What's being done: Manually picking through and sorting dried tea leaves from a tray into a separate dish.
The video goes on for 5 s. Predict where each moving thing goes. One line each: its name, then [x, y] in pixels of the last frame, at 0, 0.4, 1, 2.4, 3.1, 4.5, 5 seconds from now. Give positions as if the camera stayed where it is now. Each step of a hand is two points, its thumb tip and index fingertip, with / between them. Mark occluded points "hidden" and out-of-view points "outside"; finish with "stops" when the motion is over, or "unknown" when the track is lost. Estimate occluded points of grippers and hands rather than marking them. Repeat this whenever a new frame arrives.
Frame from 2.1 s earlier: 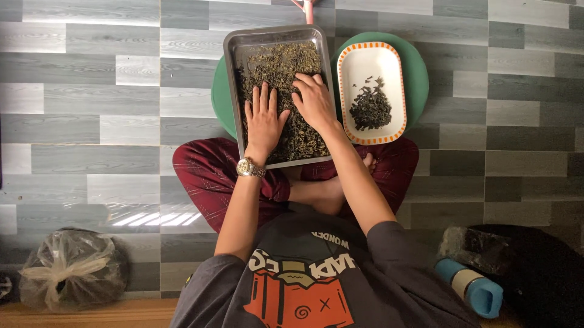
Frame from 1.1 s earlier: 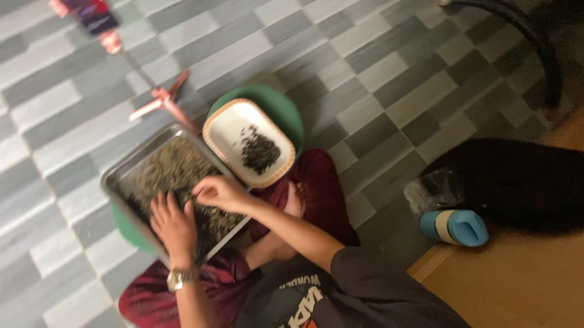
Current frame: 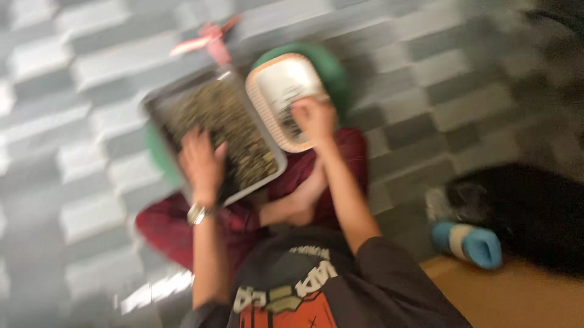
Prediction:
left hand: [224, 146]/[203, 131] [234, 138]/[213, 124] [229, 137]/[208, 125] [237, 141]/[209, 119] [224, 127]/[214, 118] [185, 133]/[199, 114] [186, 138]/[198, 117]
right hand: [294, 108]/[296, 106] [258, 114]/[254, 103] [245, 116]/[233, 104] [222, 129]/[221, 122] [230, 127]/[224, 120] [232, 144]/[232, 135] [228, 144]/[227, 135]

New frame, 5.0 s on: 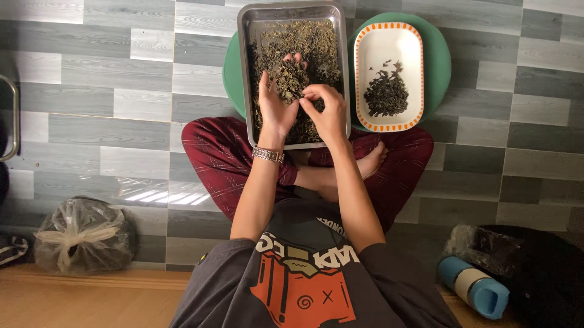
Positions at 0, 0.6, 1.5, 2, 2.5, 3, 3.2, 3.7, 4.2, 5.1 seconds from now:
right hand: [303, 99]/[307, 90] [304, 98]/[306, 91] [303, 101]/[305, 91] [305, 97]/[308, 93] [318, 92]/[313, 91] [304, 97]/[308, 96] [297, 102]/[303, 97] [325, 87]/[318, 91] [376, 68]/[368, 75] [308, 85]/[310, 73]

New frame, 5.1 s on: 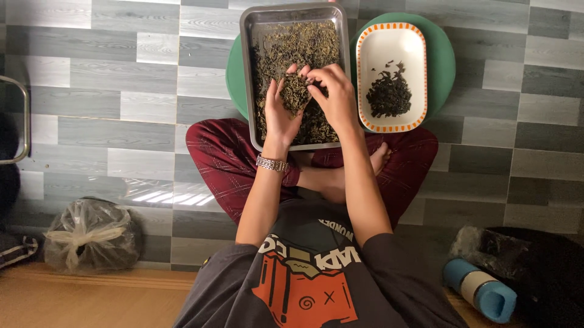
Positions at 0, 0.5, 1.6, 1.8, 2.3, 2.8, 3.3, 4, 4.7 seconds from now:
right hand: [309, 87]/[312, 75] [309, 89]/[309, 80] [311, 85]/[313, 78] [311, 85]/[314, 80] [326, 84]/[329, 80] [383, 89]/[389, 82] [306, 105]/[307, 95] [314, 99]/[315, 97] [372, 87]/[372, 84]

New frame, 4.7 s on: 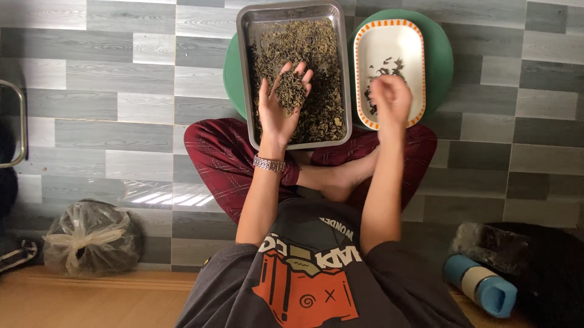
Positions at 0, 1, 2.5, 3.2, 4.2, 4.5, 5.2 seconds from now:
right hand: [370, 83]/[370, 81] [305, 102]/[309, 97] [306, 100]/[308, 96] [310, 98]/[312, 97] [317, 97]/[312, 90] [319, 96]/[315, 92] [305, 89]/[307, 85]

